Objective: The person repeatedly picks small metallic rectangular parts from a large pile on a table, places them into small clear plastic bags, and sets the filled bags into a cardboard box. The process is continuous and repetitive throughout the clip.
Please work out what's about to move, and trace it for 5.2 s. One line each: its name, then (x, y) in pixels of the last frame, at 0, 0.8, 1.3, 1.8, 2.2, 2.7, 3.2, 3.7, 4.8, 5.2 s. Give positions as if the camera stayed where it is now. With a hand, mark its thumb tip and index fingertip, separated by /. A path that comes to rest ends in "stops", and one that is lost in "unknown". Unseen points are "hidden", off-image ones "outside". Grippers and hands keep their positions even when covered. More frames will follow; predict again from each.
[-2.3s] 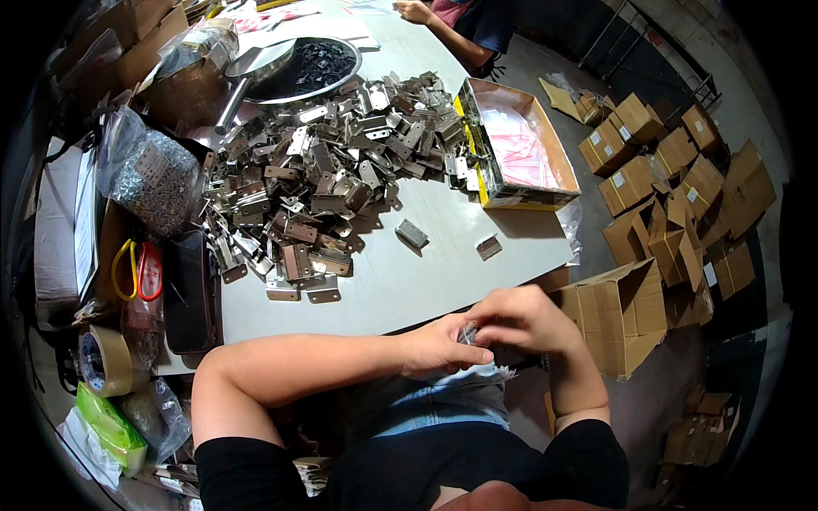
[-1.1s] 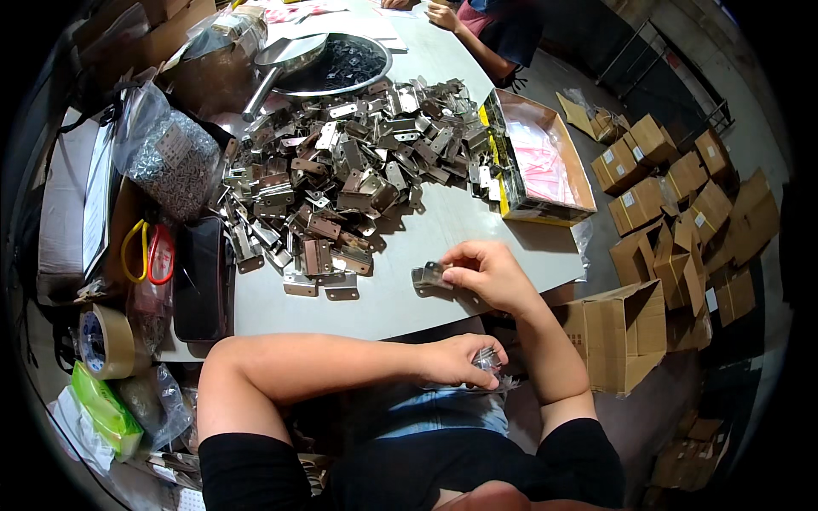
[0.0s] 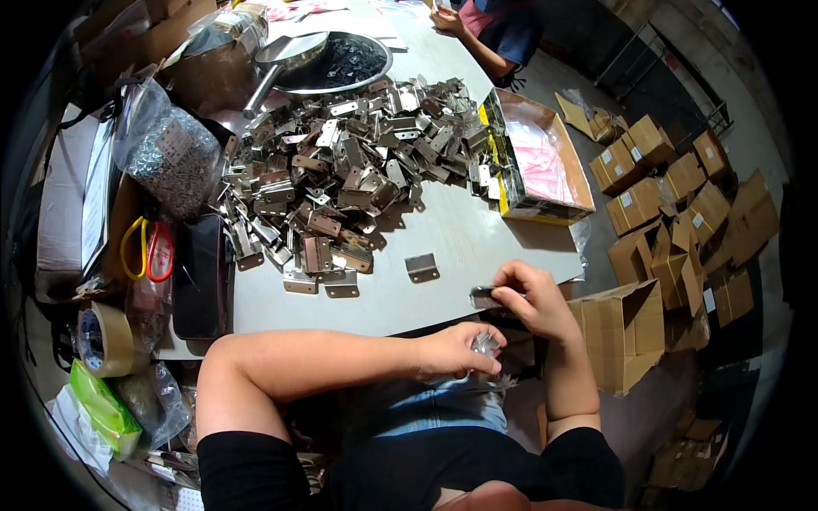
small clear zip bag with brackets: (483, 346) (486, 359) (488, 358) (485, 354) (483, 338) (486, 344) (486, 344) (487, 330) (483, 281) (494, 287)
small metal angle bracket: (422, 267) (422, 267) (422, 267) (419, 281) (501, 326) (512, 340) (497, 341) hidden hidden hidden
small metal angle bracket: hidden (429, 191) (449, 233) (424, 272) (498, 322) (501, 340) (490, 341) hidden hidden hidden
left hand: (500, 371)/(502, 351) (497, 388)/(506, 366) (499, 386)/(507, 365) (499, 381)/(508, 356) (500, 362)/(507, 333) (500, 370)/(505, 342) (509, 363)/(504, 352) (508, 346)/(514, 321) (483, 269)/(483, 270) (484, 269)/(481, 270)
right hand: (497, 293)/(498, 286) (438, 210)/(430, 201) (449, 233)/(449, 220) (437, 274)/(436, 260) (512, 323)/(510, 314) (513, 335)/(506, 326) (505, 348)/(513, 332) (502, 353)/(498, 335) (492, 277)/(497, 267) (517, 294)/(527, 292)

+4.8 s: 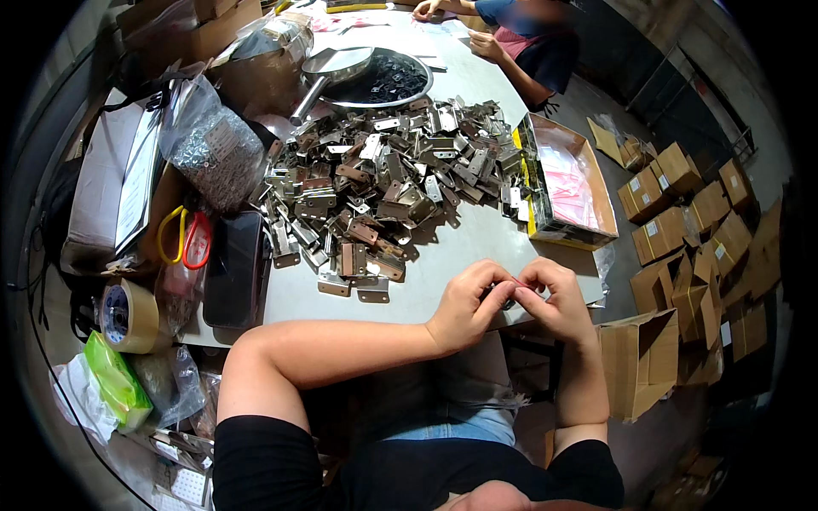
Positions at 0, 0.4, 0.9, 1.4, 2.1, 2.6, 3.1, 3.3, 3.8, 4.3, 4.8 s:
small clear zip bag: hidden hidden hidden hidden (600, 211) (522, 310) (519, 322) (509, 328) (508, 359) (503, 368) (504, 373)
left hand: (509, 286)/(509, 287) (510, 287)/(507, 288) (510, 298)/(508, 290) (511, 302)/(508, 290) (513, 303)/(506, 290) (513, 308)/(514, 303) (516, 323)/(504, 320) (513, 327)/(506, 318) (507, 377)/(534, 332) (498, 384)/(519, 356) (496, 385)/(516, 359)
right hand: (517, 295)/(523, 286) (539, 313)/(549, 312) (667, 334)/(667, 338) (560, 196)/(565, 179) (602, 197)/(607, 185) (531, 299)/(541, 290) (538, 325)/(541, 304) (517, 353)/(519, 322) (503, 414)/(505, 382) (440, 141)/(450, 129) (466, 278)/(470, 247)

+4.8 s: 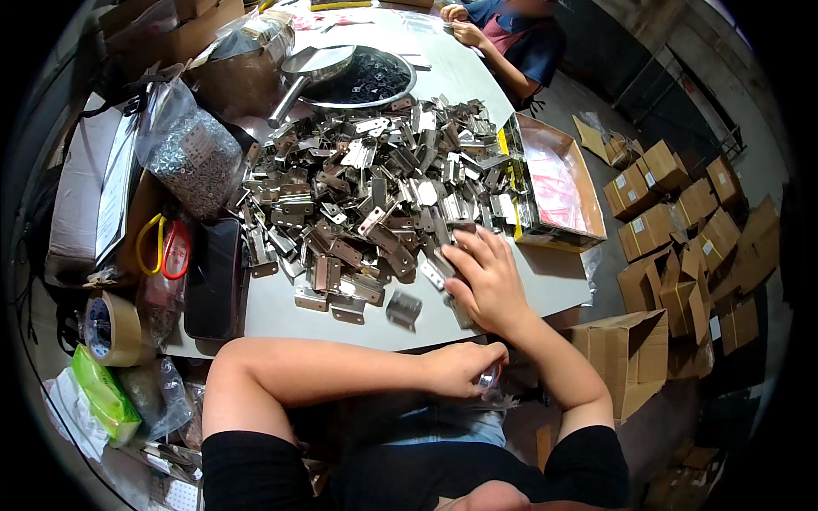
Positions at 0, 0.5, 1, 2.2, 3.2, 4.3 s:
small clear zip bag: (489, 377) (489, 366) (472, 407) (478, 385) (475, 382) (475, 377)
small metal angle bracket: hidden (507, 248) (508, 317) (502, 314) (486, 310) (480, 326)
small metal angle bracket: (460, 310) (470, 317) (470, 317) (470, 317) (470, 317) (477, 330)
left hand: (481, 389)/(502, 363) (481, 383)/(510, 351) (455, 414)/(482, 396) (478, 403)/(493, 377) (483, 396)/(487, 373) (492, 389)/(496, 366)
right hand: (448, 283)/(451, 251) (509, 258)/(510, 246) (507, 320)/(505, 307) (511, 311)/(510, 304) (483, 315)/(487, 304) (489, 336)/(490, 325)

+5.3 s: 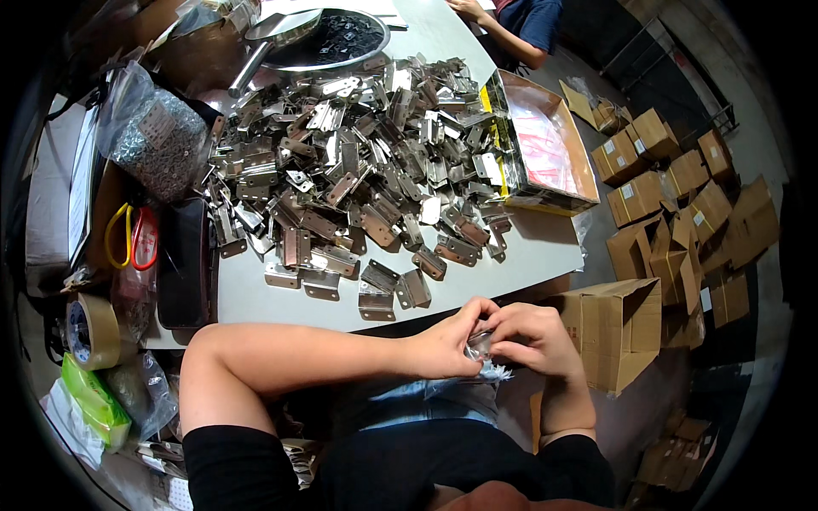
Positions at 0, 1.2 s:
small metal angle bracket: (429, 263) (460, 290)
left hand: (482, 365)/(499, 315) (476, 385)/(483, 356)
right hand: (493, 349)/(493, 337) (465, 282)/(469, 272)

